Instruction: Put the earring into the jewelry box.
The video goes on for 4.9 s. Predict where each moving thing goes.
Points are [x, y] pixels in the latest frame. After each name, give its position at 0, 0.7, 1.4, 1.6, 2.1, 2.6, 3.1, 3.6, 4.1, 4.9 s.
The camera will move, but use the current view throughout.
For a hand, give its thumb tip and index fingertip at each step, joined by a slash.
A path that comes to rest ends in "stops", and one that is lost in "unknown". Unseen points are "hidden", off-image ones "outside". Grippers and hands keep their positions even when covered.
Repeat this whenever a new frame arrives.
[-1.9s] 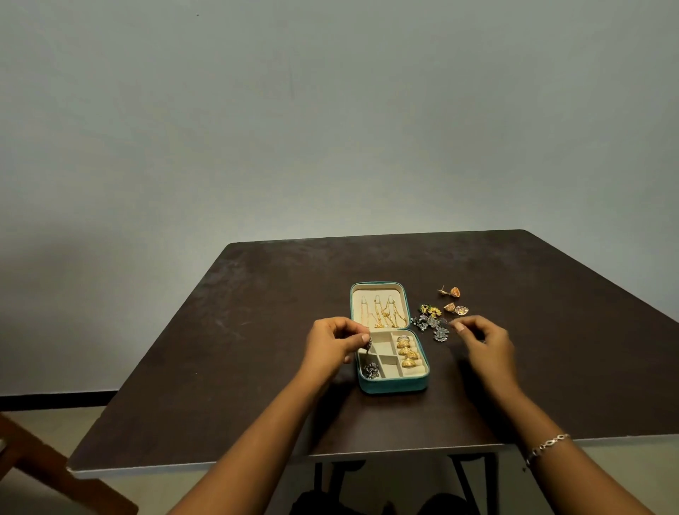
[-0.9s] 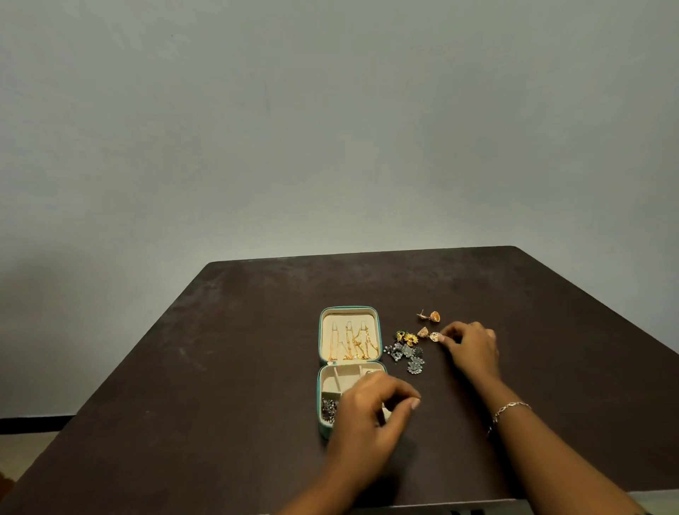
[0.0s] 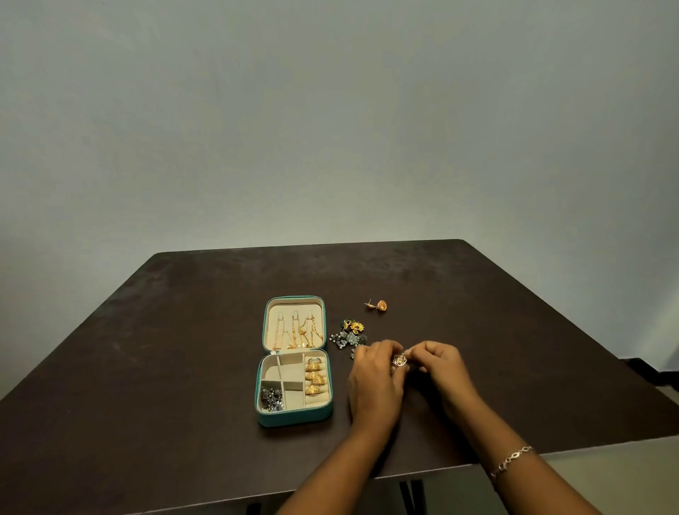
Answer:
rose-gold bell earring: [399, 362] [370, 348] [376, 349] [382, 348] [388, 377] [303, 351] [229, 369] [229, 386] [232, 391] [258, 365]
rose-gold bell earring: [378, 306] [384, 320] [390, 337] [406, 355] [409, 367] [376, 365] [298, 351] [287, 365] [291, 378] [291, 378]
left hand: [405, 360]/[402, 347] [376, 351]/[384, 339] [378, 354]/[386, 342] [386, 354]/[393, 342] [381, 360]/[392, 354] [307, 342]/[314, 333] [236, 360]/[242, 352] [234, 380]/[241, 369] [238, 381]/[244, 368] [265, 370]/[264, 353]
right hand: [406, 355]/[400, 361] [379, 317]/[364, 298] [396, 332]/[386, 328] [441, 328]/[405, 341] [439, 336]/[404, 348] [370, 369]/[370, 354] [301, 357]/[292, 345] [286, 364]/[281, 355] [283, 349]/[284, 342] [271, 358]/[262, 356]

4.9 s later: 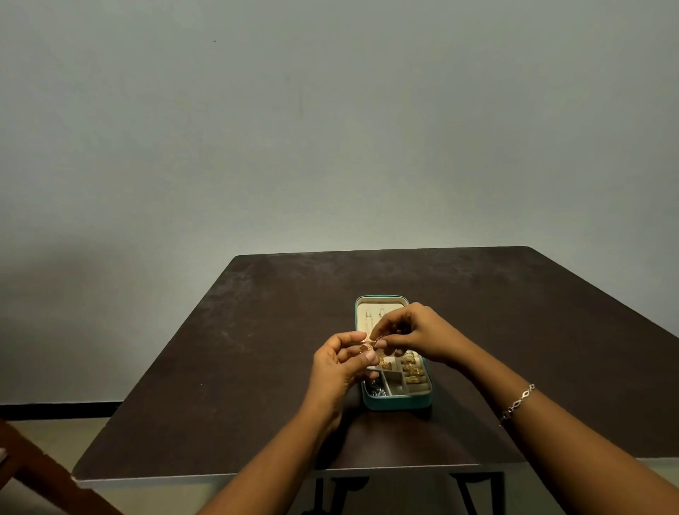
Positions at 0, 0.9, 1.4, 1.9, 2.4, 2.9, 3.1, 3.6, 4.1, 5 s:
rose-gold bell earring: [369, 346] [387, 348] [395, 346] [390, 355] [389, 357] [387, 357] [385, 355] [388, 357] [392, 357] [394, 354]
left hand: [372, 352]/[367, 337] [369, 340]/[380, 336] [373, 351]/[378, 349] [372, 354]/[380, 349] [372, 352]/[379, 350] [368, 355]/[379, 352] [368, 355]/[379, 348] [369, 353]/[375, 344] [373, 351]/[380, 343] [388, 355]/[376, 353]
right hand: [376, 342]/[369, 339] [391, 333]/[397, 337] [393, 325]/[399, 328] [389, 333]/[393, 336] [396, 339]/[398, 342] [392, 348]/[393, 346] [392, 347]/[392, 345] [389, 344]/[374, 338] [397, 348]/[386, 338] [395, 348]/[388, 340]

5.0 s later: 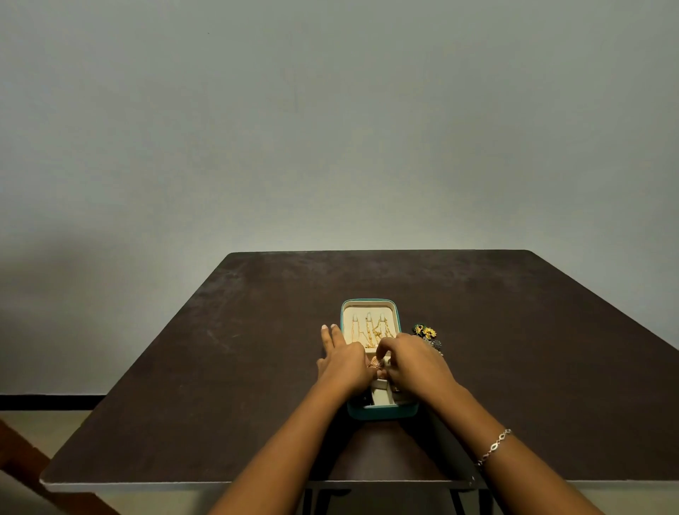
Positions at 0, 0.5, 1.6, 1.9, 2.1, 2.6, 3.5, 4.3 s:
beaded chain dangle earring: hidden hidden hidden hidden [423, 341] [423, 341] [477, 364] [469, 369]
left hand: [374, 364]/[362, 362] [351, 359]/[353, 348] [348, 365]/[358, 358] [348, 360]/[354, 346] [349, 354]/[349, 341] [348, 349]/[354, 350] [462, 360]/[473, 350] [465, 370]/[469, 371]
right hand: [381, 357]/[374, 349] [361, 353]/[353, 346] [381, 356]/[368, 353] [420, 347]/[405, 344] [456, 364]/[445, 356] [434, 343]/[430, 337] [479, 347]/[476, 346] [466, 343]/[467, 345]

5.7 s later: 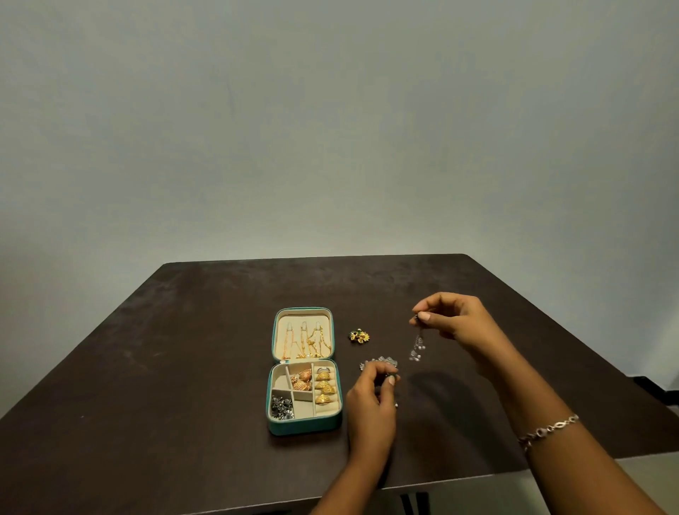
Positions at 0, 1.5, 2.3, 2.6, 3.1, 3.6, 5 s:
beaded chain dangle earring: [395, 391] [359, 345] [241, 361] [242, 363] [248, 367] [255, 372] [259, 377]
beaded chain dangle earring: [418, 342] [413, 344] [306, 384] [289, 394] [274, 394] [280, 405] [285, 409]
left hand: [390, 378]/[401, 373] [358, 326]/[365, 322] [244, 332]/[250, 329] [245, 333]/[250, 330] [252, 339]/[258, 336] [257, 344]/[263, 342] [263, 351]/[267, 348]
right hand: [420, 316]/[415, 314] [415, 322]/[408, 317] [314, 357]/[305, 355] [297, 368]/[289, 367] [281, 367]/[274, 364] [287, 386]/[281, 389] [287, 399]/[281, 392]

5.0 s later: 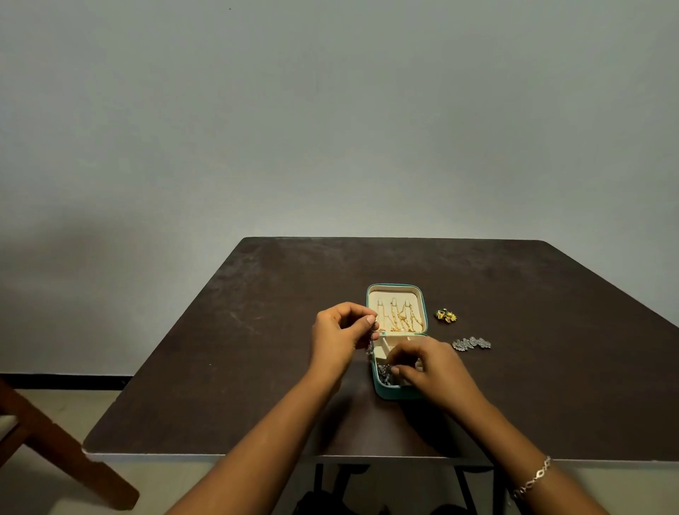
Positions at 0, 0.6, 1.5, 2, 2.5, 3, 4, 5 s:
beaded chain dangle earring: [371, 342] [384, 365] [386, 374] [386, 374] hidden hidden hidden hidden
ornate oxidized silver earring: [481, 343] [481, 343] [481, 343] [481, 343] [481, 343] [481, 343] [517, 336] [523, 352]
ornate oxidized silver earring: [462, 345] [462, 345] [462, 345] [462, 345] [462, 345] [466, 348] [474, 353] hidden
left hand: [371, 319]/[378, 317] [383, 338]/[389, 337] [355, 357]/[375, 349] [351, 377]/[374, 365] [405, 373]/[405, 348] [512, 357]/[510, 337] [460, 364]/[471, 342] [494, 349]/[496, 342]
right hand: [392, 365]/[385, 359] [451, 352]/[439, 348] [456, 369]/[448, 367] [455, 369]/[445, 367] [481, 374]/[477, 371] [501, 353]/[500, 350] [518, 336]/[514, 333] [520, 336]/[518, 345]

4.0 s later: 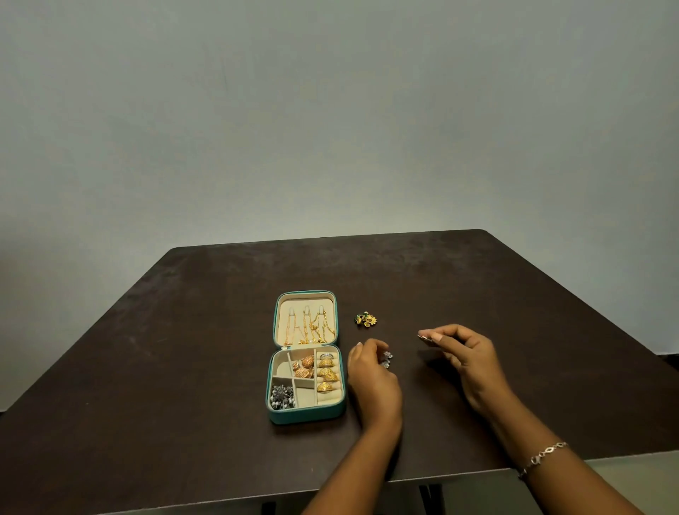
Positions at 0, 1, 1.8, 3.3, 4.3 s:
ornate oxidized silver earring: [426, 339] [429, 357] [435, 352] [419, 355] [350, 382]
ornate oxidized silver earring: [387, 360] hidden [407, 352] [409, 361] [253, 361]
left hand: [374, 373]/[386, 347] [405, 354]/[404, 347] [404, 359]/[405, 342] [408, 361]/[412, 350] [251, 362]/[254, 345]
right hand: [430, 338]/[425, 335] [429, 339]/[425, 349] [437, 334]/[433, 340] [426, 362]/[412, 343] [355, 374]/[345, 370]

